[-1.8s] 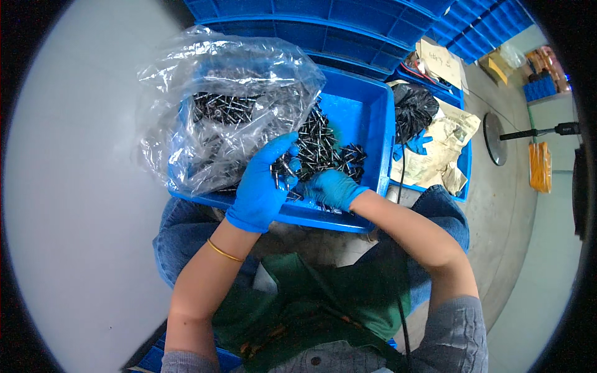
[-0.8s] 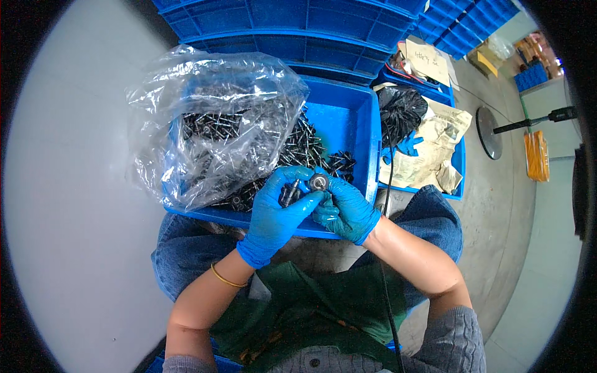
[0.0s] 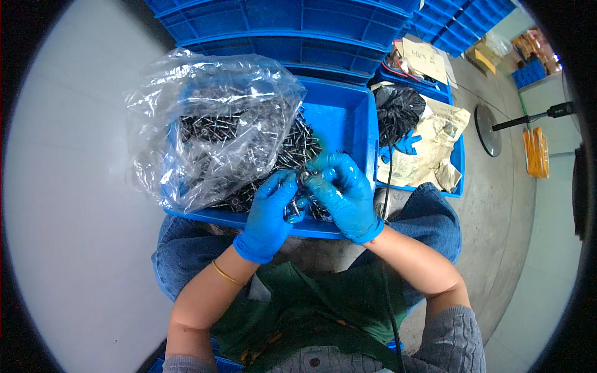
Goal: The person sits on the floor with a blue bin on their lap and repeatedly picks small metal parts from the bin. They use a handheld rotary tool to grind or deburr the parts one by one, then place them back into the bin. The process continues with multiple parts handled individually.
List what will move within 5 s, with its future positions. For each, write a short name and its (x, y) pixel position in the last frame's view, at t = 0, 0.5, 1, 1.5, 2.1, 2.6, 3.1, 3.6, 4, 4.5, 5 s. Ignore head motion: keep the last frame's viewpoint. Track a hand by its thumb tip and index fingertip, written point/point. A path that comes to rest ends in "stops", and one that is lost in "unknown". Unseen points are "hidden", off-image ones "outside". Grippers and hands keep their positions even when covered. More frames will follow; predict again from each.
handful of dark metal pins: (294, 205) (292, 208) (301, 211) (293, 204) (296, 201) (276, 186) (277, 186) (280, 179) (286, 189) (295, 204) (289, 207)
metal pin with round flange: (304, 176) (296, 188) hidden hidden hidden hidden hidden hidden hidden hidden hidden
metal pin with round flange: hidden hidden hidden hidden hidden hidden hidden (310, 180) (315, 176) (307, 172) (296, 184)
left hand: (297, 184)/(303, 176) (305, 210)/(306, 176) (313, 210)/(318, 185) (308, 205)/(313, 178) (305, 199)/(305, 176) (275, 164)/(284, 158) (287, 190)/(291, 158) (301, 174)/(304, 174) (313, 190)/(307, 177) (295, 181)/(300, 171) (305, 213)/(304, 179)
right hand: (311, 180)/(309, 172) (310, 187)/(299, 177) (306, 184)/(306, 189) (308, 192)/(298, 175) (311, 174)/(301, 172) (308, 207)/(310, 206) (305, 206)/(306, 198) (319, 173)/(312, 184) (323, 170)/(322, 184) (308, 176)/(308, 164) (309, 184)/(301, 178)

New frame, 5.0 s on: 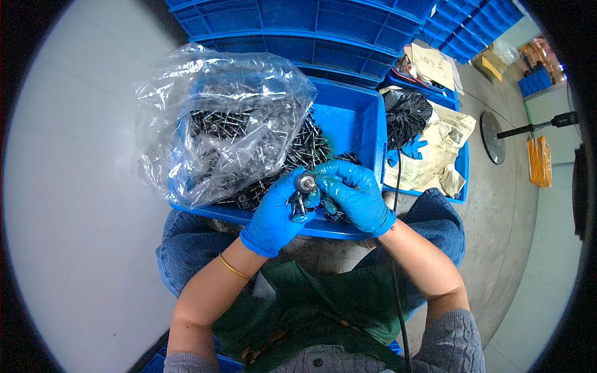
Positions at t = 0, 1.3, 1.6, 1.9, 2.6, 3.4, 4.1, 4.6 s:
handful of dark metal pins: (298, 205) (287, 183) (275, 180) (270, 176) (283, 183) (298, 192) (293, 190) (288, 189)
left hand: (314, 212)/(313, 178) (301, 187)/(302, 172) (267, 157)/(279, 161) (264, 152)/(272, 141) (312, 182)/(319, 181) (324, 197)/(321, 188) (309, 180)/(310, 179) (295, 166)/(300, 168)
right hand: (320, 183)/(312, 176) (333, 164)/(324, 163) (323, 193)/(325, 194) (317, 204)/(320, 206) (334, 169)/(324, 177) (332, 175)/(323, 178) (326, 182)/(312, 170) (330, 158)/(321, 164)

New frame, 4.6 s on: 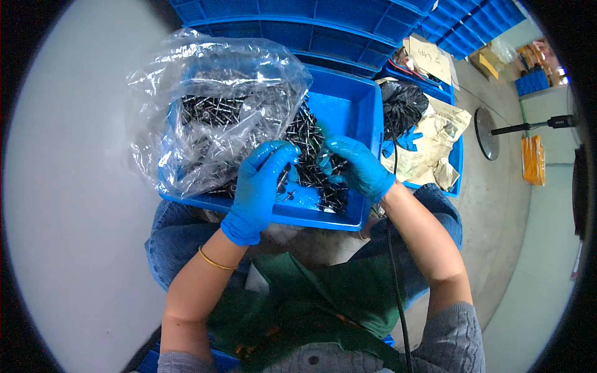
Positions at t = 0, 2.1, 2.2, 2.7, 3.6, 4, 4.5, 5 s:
handful of dark metal pins: (284, 177) (289, 172) (285, 173) (282, 172) (275, 171) (219, 137) hidden hidden
left hand: (291, 153)/(296, 155) (310, 169)/(313, 172) (309, 170)/(312, 173) (308, 171)/(312, 170) (285, 157)/(284, 150) (209, 115)/(217, 118) (222, 78)/(215, 73) (221, 80)/(214, 65)
right hand: (326, 146)/(316, 152) (321, 158)/(311, 172) (320, 161)/(311, 174) (325, 157)/(315, 168) (301, 159)/(294, 166) (289, 193)/(291, 193) (320, 178)/(318, 169) (362, 138)/(344, 139)

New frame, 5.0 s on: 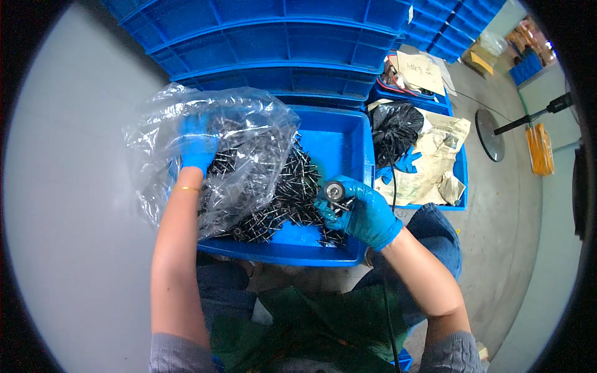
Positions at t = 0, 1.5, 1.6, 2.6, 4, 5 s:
metal pin with round flange: (334, 191) (311, 219) (308, 219) (247, 195) hidden hidden
left hand: (214, 129)/(206, 114) (306, 233)/(309, 210) (304, 231)/(307, 208) (244, 189)/(255, 188) (305, 225)/(304, 207) (298, 220)/(309, 208)
right hand: (342, 183)/(326, 185) (314, 208)/(298, 212) (313, 207)/(298, 212) (305, 212)/(296, 208) (313, 225)/(309, 213) (305, 221)/(298, 205)

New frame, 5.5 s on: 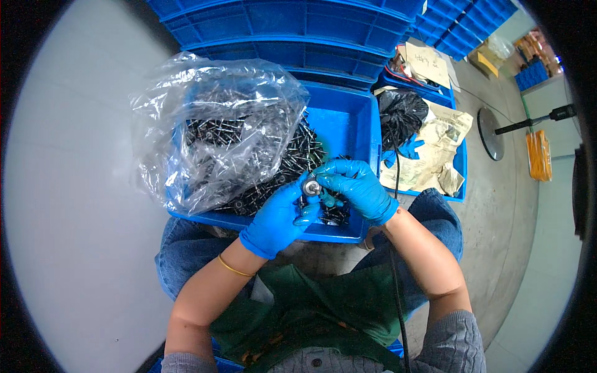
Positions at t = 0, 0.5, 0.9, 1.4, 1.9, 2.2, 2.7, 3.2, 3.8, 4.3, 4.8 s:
metal pin with round flange: (312, 187) (305, 185) (292, 177) (291, 173) (291, 171) (287, 176) hidden hidden hidden hidden hidden
metal pin with round flange: hidden hidden hidden hidden hidden (332, 166) (328, 168) (324, 178) (324, 178) (323, 178) hidden
handful of dark metal pins: hidden hidden hidden hidden hidden hidden (285, 190) (293, 185) (293, 190) (296, 190) (280, 178)
left hand: (307, 184)/(319, 184) (304, 182)/(312, 191) (285, 169)/(294, 178) (285, 164)/(291, 173) (284, 162)/(292, 170) (283, 165)/(294, 172) (291, 171)/(298, 158) (318, 185)/(322, 166) (318, 193)/(322, 168) (323, 192)/(324, 166) (279, 158)/(285, 152)
right hand: (321, 179)/(312, 178) (327, 165)/(312, 163) (337, 173)/(334, 173) (330, 198)/(332, 200) (334, 187)/(332, 182) (341, 153)/(329, 158) (333, 159)/(325, 168) (327, 171)/(321, 178) (326, 170)/(321, 180) (327, 169)/(317, 177) (317, 189)/(325, 192)

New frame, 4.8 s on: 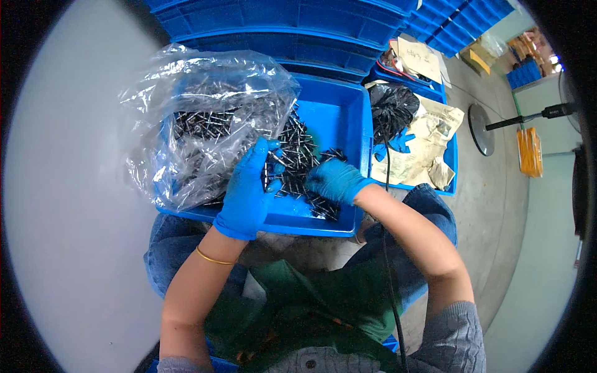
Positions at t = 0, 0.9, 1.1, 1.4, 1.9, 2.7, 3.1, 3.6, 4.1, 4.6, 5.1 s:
metal pin with round flange: hidden (330, 165) (318, 171) (319, 174) (296, 184) hidden hidden hidden hidden hidden hidden
metal pin with round flange: hidden hidden hidden hidden hidden hidden hidden hidden (324, 171) (310, 165) (302, 176)
handful of dark metal pins: (271, 171) (283, 176) (286, 178) (291, 180) (289, 185) (289, 189) (278, 171) (263, 177) (287, 180) (289, 191) (290, 200)
left hand: (269, 151)/(276, 145) (303, 172)/(312, 162) (305, 169)/(312, 162) (314, 182)/(316, 170) (314, 182)/(313, 163) (297, 179)/(302, 172) (279, 158)/(287, 152) (261, 150)/(269, 139) (315, 186)/(312, 163) (299, 170)/(302, 166) (302, 195)/(308, 166)
right hand: (308, 183)/(316, 185) (335, 156)/(324, 164) (321, 163)/(310, 169) (320, 167)/(310, 171) (321, 163)/(314, 171) (321, 165)/(311, 157) (318, 185)/(321, 185) (306, 183)/(315, 188) (325, 161)/(317, 168) (324, 168)/(317, 172) (307, 184)/(301, 165)

